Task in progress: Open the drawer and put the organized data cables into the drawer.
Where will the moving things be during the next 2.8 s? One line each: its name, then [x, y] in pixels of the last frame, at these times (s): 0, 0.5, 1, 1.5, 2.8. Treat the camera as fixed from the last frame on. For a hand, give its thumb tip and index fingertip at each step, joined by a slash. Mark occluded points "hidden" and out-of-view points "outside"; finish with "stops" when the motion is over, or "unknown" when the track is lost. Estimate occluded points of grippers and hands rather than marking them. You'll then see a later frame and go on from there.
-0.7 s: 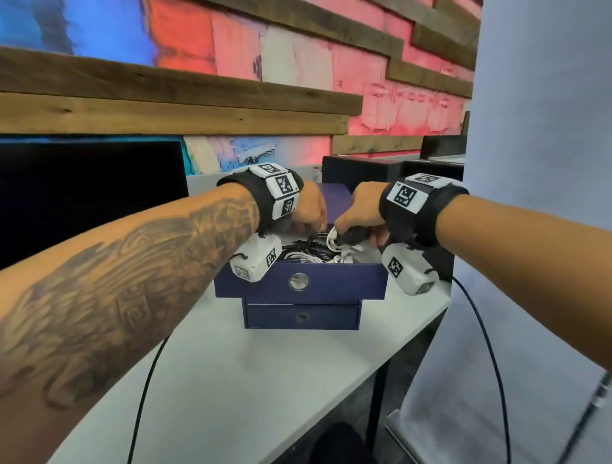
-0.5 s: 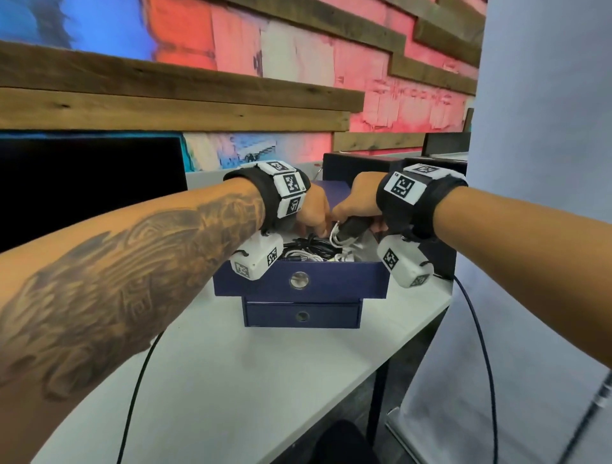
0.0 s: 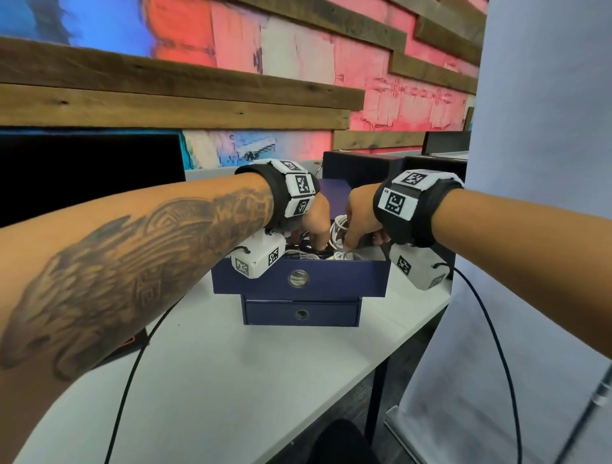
navy blue drawer with round metal pull: [299, 271] [299, 271] [299, 271] [299, 271] [301, 240]
black power adapter: [364, 240] [356, 248] [360, 249] [346, 239] hidden
left hand: [322, 249]/[317, 244] [318, 248]/[315, 245] [317, 248]/[316, 246] [323, 226]/[316, 231] [287, 238]/[272, 218]
right hand: [345, 247]/[358, 236] [337, 221]/[348, 215] [337, 244]/[352, 241] [356, 243]/[354, 231] [309, 228]/[329, 216]

